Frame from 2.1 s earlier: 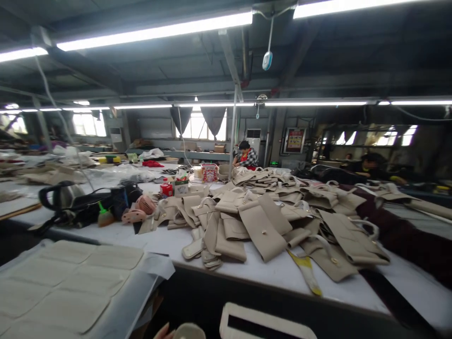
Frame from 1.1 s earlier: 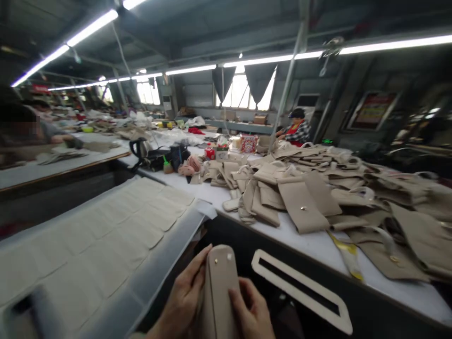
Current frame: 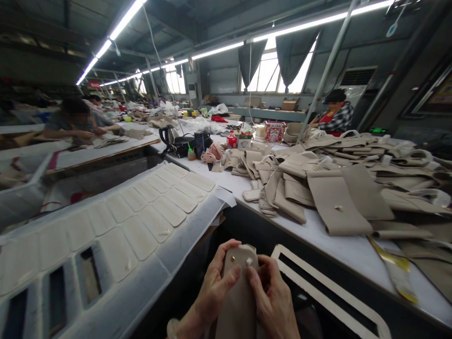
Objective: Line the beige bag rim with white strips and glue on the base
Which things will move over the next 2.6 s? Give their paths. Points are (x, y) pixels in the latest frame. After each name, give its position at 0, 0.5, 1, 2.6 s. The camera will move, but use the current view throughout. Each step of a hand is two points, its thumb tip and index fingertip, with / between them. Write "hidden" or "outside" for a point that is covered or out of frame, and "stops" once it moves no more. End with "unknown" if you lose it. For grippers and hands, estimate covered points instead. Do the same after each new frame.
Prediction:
left hand: (240, 265)/(239, 244) (239, 241)/(259, 256) (252, 268)/(260, 262) (239, 255)/(248, 244)
right hand: (251, 270)/(251, 260) (260, 269)/(252, 269) (250, 302)/(243, 305) (249, 287)/(257, 269)

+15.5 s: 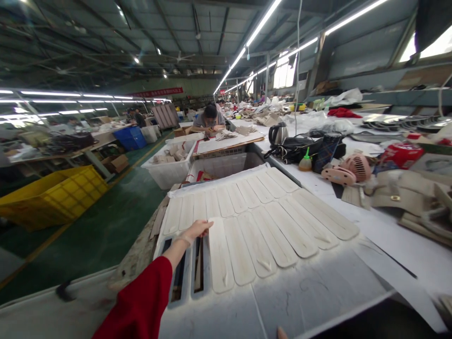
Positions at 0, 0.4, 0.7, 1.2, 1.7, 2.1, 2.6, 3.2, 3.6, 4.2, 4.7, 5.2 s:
white rounded lining strip: (220, 253) (219, 251) (165, 203) hidden hidden hidden hidden hidden hidden hidden hidden hidden
left hand: (216, 227)/(214, 231) (215, 231)/(212, 240) (159, 200)/(157, 207) outside unknown

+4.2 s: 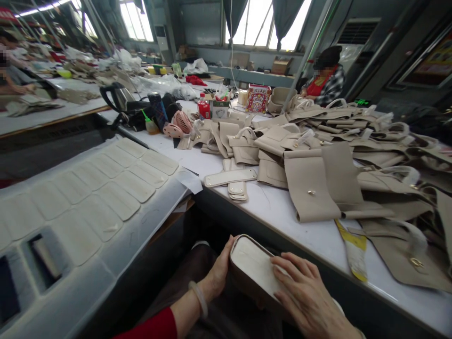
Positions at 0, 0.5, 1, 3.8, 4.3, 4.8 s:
beige bag with white slotted rim: (275, 287) (281, 293) (280, 300) (263, 284) stops
white rounded lining strip: (275, 277) (282, 280) (285, 283) (295, 288) (288, 286) (294, 287)
left hand: (233, 237)/(248, 240) (230, 235)/(244, 235) (233, 237)/(244, 235) outside/(349, 336) outside/(344, 334) outside/(342, 335)
right hand: (277, 289)/(268, 275) (251, 265)/(240, 251) (251, 265)/(240, 251) unknown

